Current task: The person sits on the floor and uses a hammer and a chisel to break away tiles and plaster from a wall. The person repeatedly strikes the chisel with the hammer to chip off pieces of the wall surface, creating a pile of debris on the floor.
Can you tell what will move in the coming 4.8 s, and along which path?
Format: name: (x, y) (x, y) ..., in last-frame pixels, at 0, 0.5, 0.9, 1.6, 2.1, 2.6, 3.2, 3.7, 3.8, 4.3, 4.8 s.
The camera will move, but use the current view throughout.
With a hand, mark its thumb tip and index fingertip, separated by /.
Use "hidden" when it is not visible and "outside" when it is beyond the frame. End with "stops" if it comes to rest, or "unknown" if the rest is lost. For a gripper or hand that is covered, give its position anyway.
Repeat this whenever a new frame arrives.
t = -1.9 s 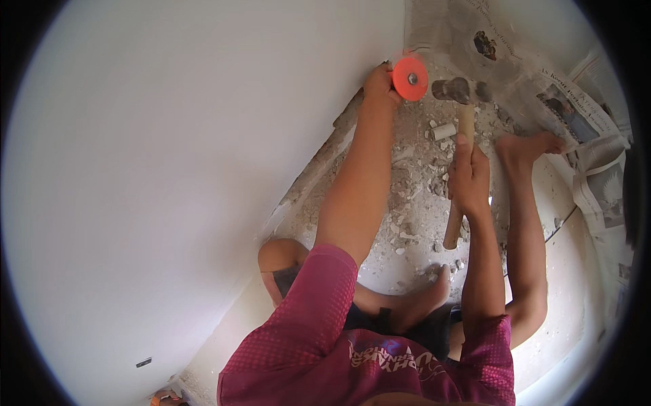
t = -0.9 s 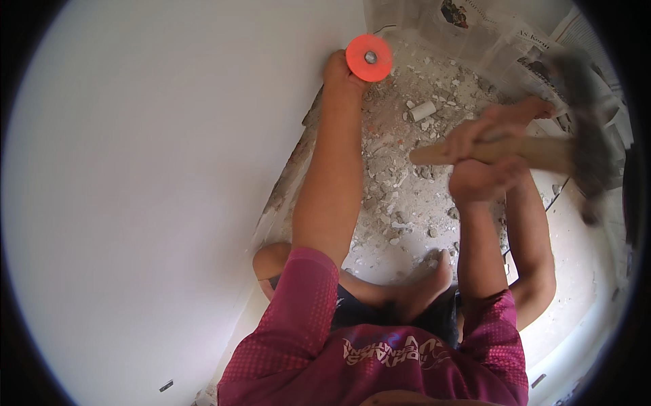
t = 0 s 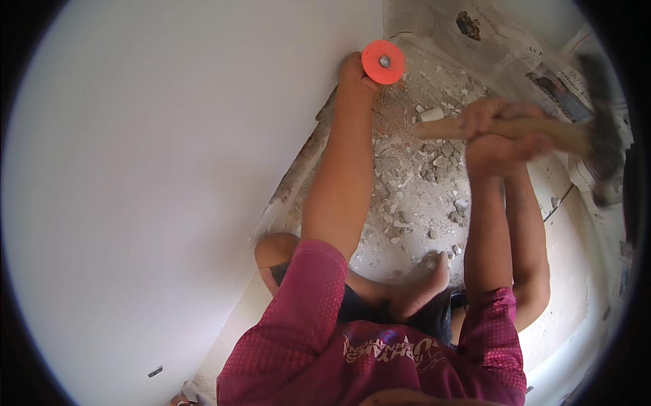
chisel with orange hand guard: (378, 64) (400, 103) (368, 69) (380, 80) (395, 116) (380, 94) (379, 81) (377, 72) (366, 85) (380, 114) (384, 92)
hammer with wooden handle: (542, 134) (524, 148) (566, 166) (439, 114) (531, 175) (558, 210) (432, 135) (450, 128) (499, 136) (487, 173) (506, 170)
left hand: (365, 50)/(373, 43) (383, 80)/(387, 82) (357, 58)/(362, 53) (366, 62)/(372, 61) (380, 90)/(382, 96) (365, 77)/(369, 77) (365, 64)/(369, 63) (360, 68)/(363, 63) (351, 72)/(354, 67) (374, 92)/(374, 97) (369, 73)/(370, 75)
right hand: (465, 100)/(448, 124) (524, 151)/(500, 162) (591, 178)/(551, 160) (451, 127)/(447, 141) (533, 183)/(501, 189) (586, 234)/(544, 188) (433, 138)/(433, 151) (442, 143)/(444, 163) (495, 144)/(472, 165) (481, 176)/(471, 197) (504, 172)/(487, 193)

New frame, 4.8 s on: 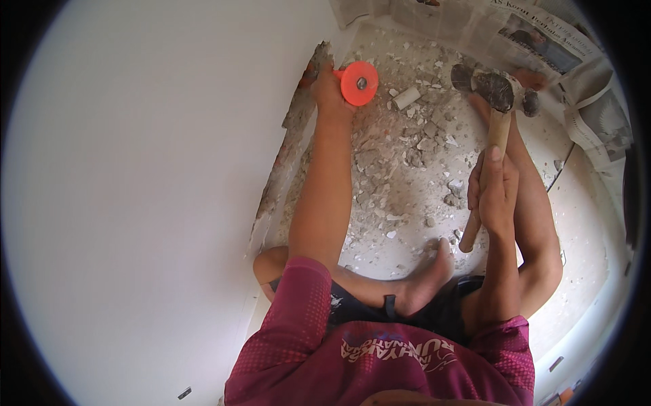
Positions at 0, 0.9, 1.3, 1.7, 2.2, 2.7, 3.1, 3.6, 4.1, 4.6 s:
chisel with orange hand guard: (352, 80) (346, 93) (344, 89) (347, 79) (339, 75) (333, 75) (340, 76) (340, 73) (341, 103) (341, 80)
hammer with wooden handle: (496, 143) (491, 174) (512, 181) (491, 176) (478, 165) (439, 144) (518, 176) (507, 175) (474, 162) (518, 181)
left hand: (333, 63)/(334, 65) (333, 74)/(335, 80) (331, 71)/(334, 76) (328, 63)/(330, 64) (320, 60)/(323, 62) (316, 53)/(320, 59) (318, 57)/(321, 64) (316, 55)/(321, 57) (333, 80)/(336, 84) (325, 64)/(326, 67)
right hand: (494, 147)/(480, 172) (505, 174)/(471, 179) (531, 180)/(509, 167) (494, 173)/(470, 163) (474, 149)/(461, 145) (469, 139)/(451, 135) (536, 162)/(515, 146) (505, 156)/(485, 143) (476, 152)/(460, 163) (537, 184)/(514, 172)

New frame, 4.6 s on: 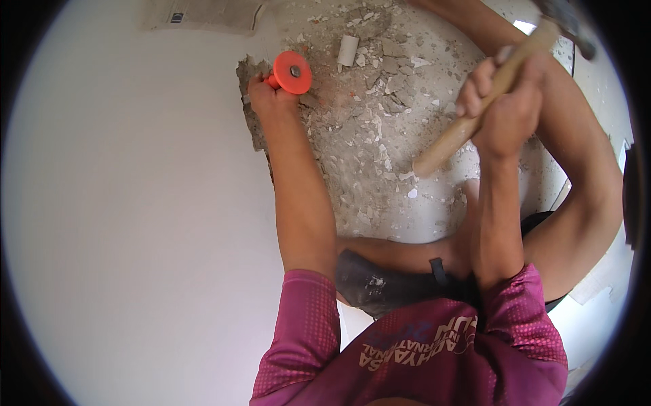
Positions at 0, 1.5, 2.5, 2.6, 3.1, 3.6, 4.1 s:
chisel with orange hand guard: (282, 77) (271, 76) (283, 109) (280, 110) (288, 98) (279, 82) (275, 79)
hammer with wooden handle: (509, 71) (478, 30) (430, 72) (431, 71) (462, 71) (417, 106) (389, 99)
left hand: (258, 75)/(259, 78) (245, 77)/(248, 70) (255, 99)/(270, 95) (254, 100)/(268, 91) (266, 89)/(274, 91) (260, 80)/(262, 75) (255, 76)/(261, 68)
right hand: (538, 62)/(496, 61) (453, 5)/(420, 25) (424, 59)/(414, 84) (428, 59)/(417, 87) (461, 53)/(446, 78) (420, 89)/(404, 104) (391, 88)/(379, 92)

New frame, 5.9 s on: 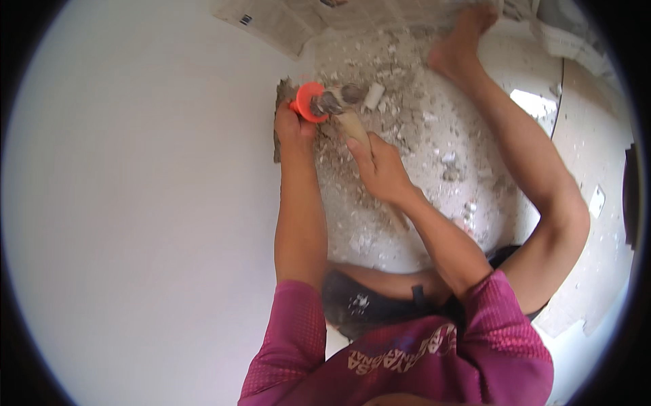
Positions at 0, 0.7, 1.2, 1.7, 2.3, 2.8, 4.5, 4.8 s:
chisel with orange hand guard: (301, 105) (307, 110) (348, 146) (323, 105) (326, 89) (321, 75) (308, 64) (326, 88)
hammer with wooden handle: (359, 136) (491, 120) (454, 136) (456, 130) (500, 124) (528, 119) (377, 81) (505, 75)
left hand: (291, 95)/(297, 87) (289, 101)/(293, 99) (330, 125)/(338, 127) (306, 91)/(313, 96) (308, 77)/(314, 81) (301, 70)/(304, 69) (288, 66)/(296, 61) (310, 76)/(317, 75)
right hand: (357, 146)/(360, 146) (488, 116)/(454, 118) (448, 130)/(434, 148) (452, 128)/(437, 146) (509, 116)/(485, 130) (561, 116)/(523, 103) (376, 78)/(380, 91) (509, 52)/(489, 70)

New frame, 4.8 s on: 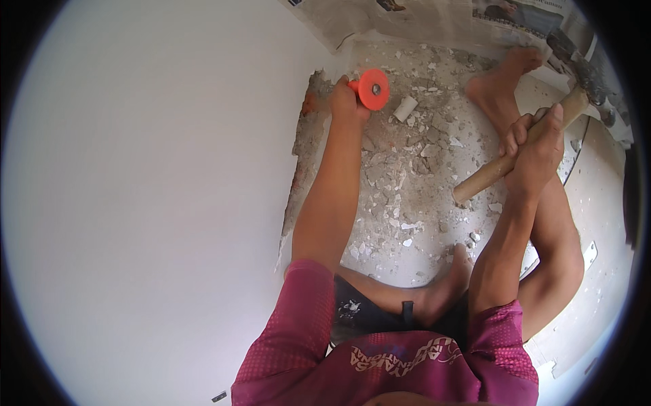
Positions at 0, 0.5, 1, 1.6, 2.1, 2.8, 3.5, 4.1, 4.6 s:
chisel with orange hand guard: (361, 88) (372, 99) (370, 88) (371, 81) (369, 78) (367, 81) (375, 77) (366, 94) (371, 121)
hammer with wooden handle: (544, 127) (519, 141) (561, 170) (429, 119) (416, 115) (468, 104) (487, 126) (487, 122) (479, 128)
left hand: (348, 73)/(355, 74) (359, 86)/(365, 85) (357, 75)/(360, 76) (356, 71)/(363, 71) (353, 70)/(360, 69) (347, 79)/(354, 77) (352, 69)/(360, 68) (377, 80)/(368, 83) (366, 105)/(365, 110)
right hand: (554, 108)/(531, 117) (540, 131)/(510, 137) (582, 169)/(562, 149) (447, 115)/(435, 128) (439, 117)/(430, 122) (465, 101)/(454, 122) (469, 107)/(457, 120) (479, 109)/(476, 132) (467, 120)/(464, 139)

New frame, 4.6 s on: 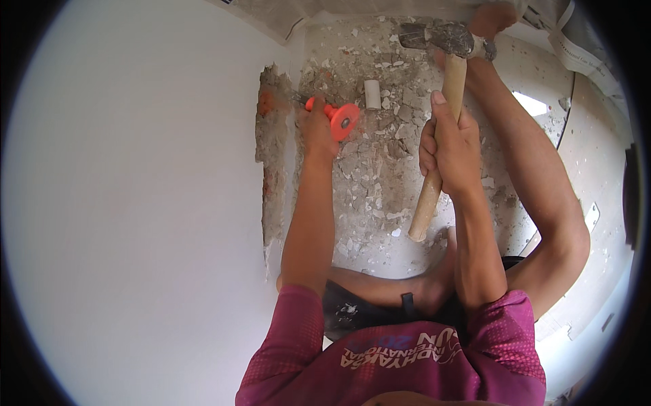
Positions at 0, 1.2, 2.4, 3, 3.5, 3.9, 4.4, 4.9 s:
chisel with orange hand guard: (329, 113) (307, 148) (304, 111) (295, 115) (289, 111) (290, 108) (283, 113) (293, 102)
hammer with wooden handle: (450, 101) (445, 130) (541, 171) (532, 163) (531, 157) (501, 136) (475, 120) (459, 120)
left hand: (319, 96)/(319, 102) (285, 133)/(298, 135) (282, 104)/(287, 104) (278, 103)/(283, 104) (267, 105)/(275, 103) (269, 103)/(277, 99) (262, 109)/(269, 102) (278, 95)/(287, 89)
right hand: (433, 95)/(433, 118) (450, 119)/(428, 153) (571, 166)/(539, 155) (553, 156)/(515, 137) (557, 152)/(528, 148) (534, 123)/(497, 126) (507, 110)/(465, 127) (465, 109)/(443, 142)

